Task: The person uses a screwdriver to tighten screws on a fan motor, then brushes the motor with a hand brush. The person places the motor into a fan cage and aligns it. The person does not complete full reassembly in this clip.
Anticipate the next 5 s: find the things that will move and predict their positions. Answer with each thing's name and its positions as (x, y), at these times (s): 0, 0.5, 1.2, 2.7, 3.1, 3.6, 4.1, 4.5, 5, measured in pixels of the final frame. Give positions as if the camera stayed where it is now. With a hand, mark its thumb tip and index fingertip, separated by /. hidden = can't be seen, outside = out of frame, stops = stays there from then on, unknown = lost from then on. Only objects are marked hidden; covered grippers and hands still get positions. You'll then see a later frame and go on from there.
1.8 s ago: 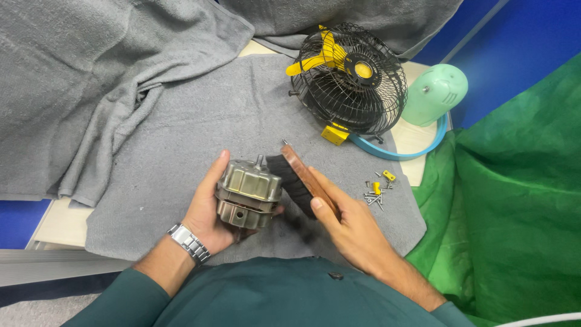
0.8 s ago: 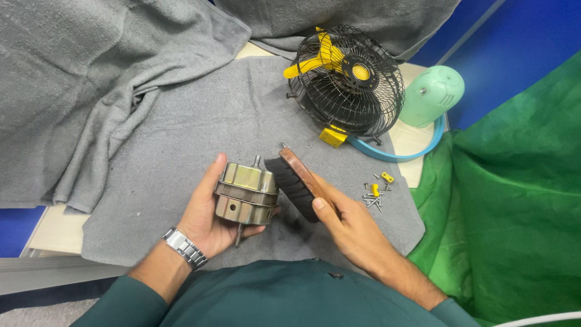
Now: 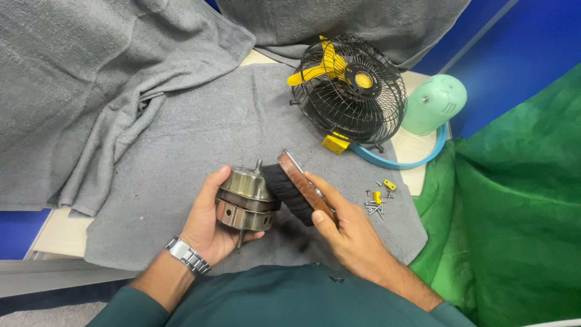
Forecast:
metal fan motor: (247, 200) (245, 199) (247, 202) (253, 195) (254, 196) (262, 204) stops
wooden hand brush with black bristles: (297, 188) (295, 188) (291, 194) (306, 195) (299, 209) (309, 211) (315, 198) (311, 199) (313, 192)
left hand: (223, 168)/(256, 184) (218, 165)/(262, 183) (220, 162)/(262, 181) (227, 161)/(264, 178) (238, 159)/(266, 177) (238, 166)/(271, 185) (239, 161)/(276, 181) (238, 163)/(275, 186) (236, 159)/(281, 176)
right hand: (315, 211)/(309, 177) (310, 209)/(308, 172) (304, 216)/(308, 172) (308, 207)/(316, 184) (312, 237)/(309, 175) (313, 217)/(310, 176) (305, 209)/(313, 165) (305, 207)/(305, 170) (306, 200)/(308, 164)

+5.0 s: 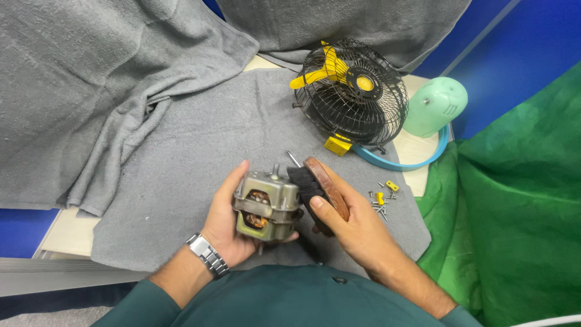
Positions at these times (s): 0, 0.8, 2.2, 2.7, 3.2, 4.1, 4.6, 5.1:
metal fan motor: (267, 207) (266, 172) (264, 170) (269, 173) (265, 162) (267, 165) (275, 186) (265, 181)
wooden hand brush with black bristles: (319, 194) (311, 189) (314, 189) (326, 177) (311, 181) (311, 164) (307, 162) (304, 165)
left hand: (243, 161)/(286, 178) (238, 148)/(281, 160) (235, 146)/(273, 146) (231, 142)/(278, 151) (229, 147)/(271, 146) (241, 154)/(281, 151) (253, 165)/(287, 179) (240, 163)/(274, 172)
right hand: (312, 202)/(313, 166) (301, 214)/(318, 150) (308, 208)/(328, 146) (317, 191)/(333, 139) (301, 209)/(325, 146) (306, 186)/(321, 134) (309, 189)/(294, 138) (301, 196)/(299, 142)

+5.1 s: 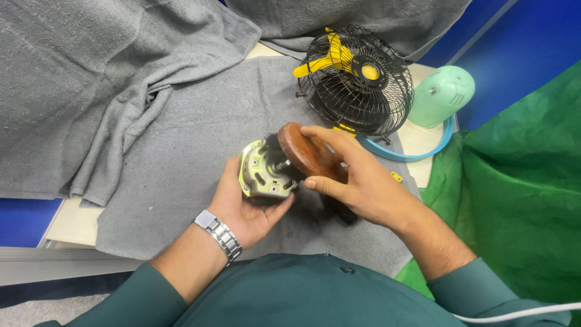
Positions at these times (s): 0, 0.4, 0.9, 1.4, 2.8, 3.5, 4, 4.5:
metal fan motor: (268, 172) (262, 146) (271, 156) (266, 177) (271, 173) (276, 178) (237, 187) (257, 172)
wooden hand brush with black bristles: (309, 155) (312, 167) (321, 141) (351, 184) (317, 160) (382, 200) (400, 181) (419, 192)
left hand: (242, 153)/(277, 162) (235, 131)/(267, 127) (244, 135)/(268, 142) (272, 165)/(262, 135) (290, 199)/(269, 110) (273, 156)/(271, 156) (250, 170)/(225, 170) (261, 151)/(242, 148)
right hand: (305, 187)/(303, 131) (297, 196)/(311, 133) (301, 164)/(310, 115) (337, 171)/(329, 150) (300, 188)/(304, 139) (380, 184)/(357, 181) (383, 174)/(403, 167) (373, 184)/(380, 166)

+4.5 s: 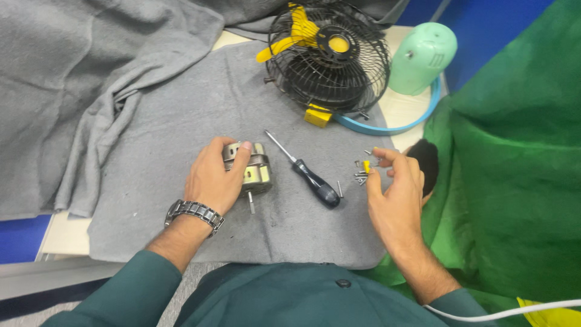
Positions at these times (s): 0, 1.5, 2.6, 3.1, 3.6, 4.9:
metal fan motor: (247, 167) (255, 171) (256, 155) (268, 159) (262, 163) (253, 160)
left hand: (248, 145)/(231, 142) (257, 153)/(248, 153) (221, 127)/(269, 145) (281, 189)/(262, 133) (265, 199)/(248, 134) (257, 197)/(225, 136)
right hand: (370, 173)/(377, 153) (321, 204)/(330, 181) (337, 201)/(347, 177) (350, 193)/(357, 174) (331, 200)/(341, 180) (346, 196)/(353, 175)

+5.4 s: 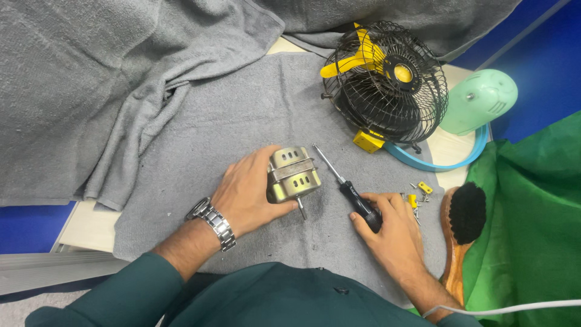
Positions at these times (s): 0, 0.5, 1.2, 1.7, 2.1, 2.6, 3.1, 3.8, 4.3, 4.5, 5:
metal fan motor: (292, 173) (318, 179) (292, 180) (274, 171) (257, 172) (239, 198) (240, 156) (216, 171) (225, 173) stops
black wire fan cage with rim clips: (393, 80) (393, 80) (383, 72) (369, 54) (329, 58) (234, 105) (242, 115) (254, 126) (252, 121) stops
yellow three-blade fan propeller: (369, 55) (369, 55) (369, 55) (369, 55) (369, 55) (369, 55) (369, 55) (369, 55) (369, 55) (357, 49) (371, 44)
left hand: (292, 207)/(278, 151) (318, 212)/(326, 149) (292, 214)/(278, 158) (284, 200)/(260, 153) (269, 183)/(244, 153) (220, 183)/(247, 179) (214, 141)/(242, 154) (180, 155)/(220, 159) (193, 158)/(225, 164) (194, 161)/(226, 165) (193, 164)/(227, 167)
right hand: (353, 218)/(363, 198) (371, 190)/(379, 178) (410, 117)/(392, 131) (388, 96)/(387, 99) (347, 117)/(343, 116) (291, 153)/(277, 149) (293, 187)/(280, 175) (284, 195)/(282, 184) (349, 104)/(357, 80) (341, 93)/(354, 65) (358, 73)/(369, 61)

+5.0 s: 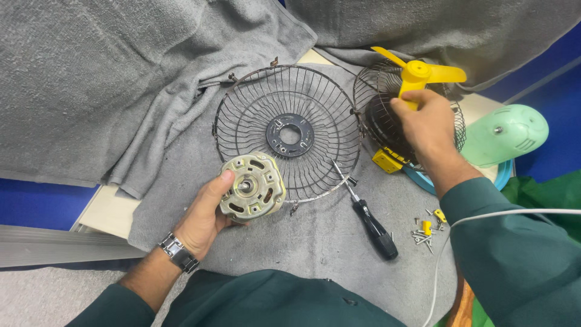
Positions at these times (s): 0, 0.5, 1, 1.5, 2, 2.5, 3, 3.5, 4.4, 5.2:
metal fan motor: (251, 187) (249, 190) (251, 192) (251, 198) (247, 199) (246, 196) (270, 159) (274, 165) (265, 162) (267, 169)
black wire fan cage with rim clips: (288, 134) (288, 134) (288, 134) (285, 139) (285, 128) (298, 90) (297, 114) (287, 146) (268, 157) (265, 164)
yellow three-blade fan propeller: (416, 75) (463, 86) (448, 96) stops
left hand: (227, 172)/(254, 177) (225, 174)/(252, 178) (227, 177)/(255, 181) (226, 187)/(249, 182) (223, 180)/(249, 182) (226, 176)/(249, 184) (273, 143)/(262, 157) (267, 158)/(266, 156) (242, 155)/(253, 154) (244, 156)/(261, 163)
right hand: (395, 100)/(407, 90) (454, 122)/(484, 105) (341, 178)/(361, 166) (342, 174)/(344, 162) (346, 152)/(348, 138) (348, 144)/(340, 140) (360, 174)/(343, 166) (367, 182)/(354, 171) (355, 186)/(345, 171) (349, 194)/(342, 177)

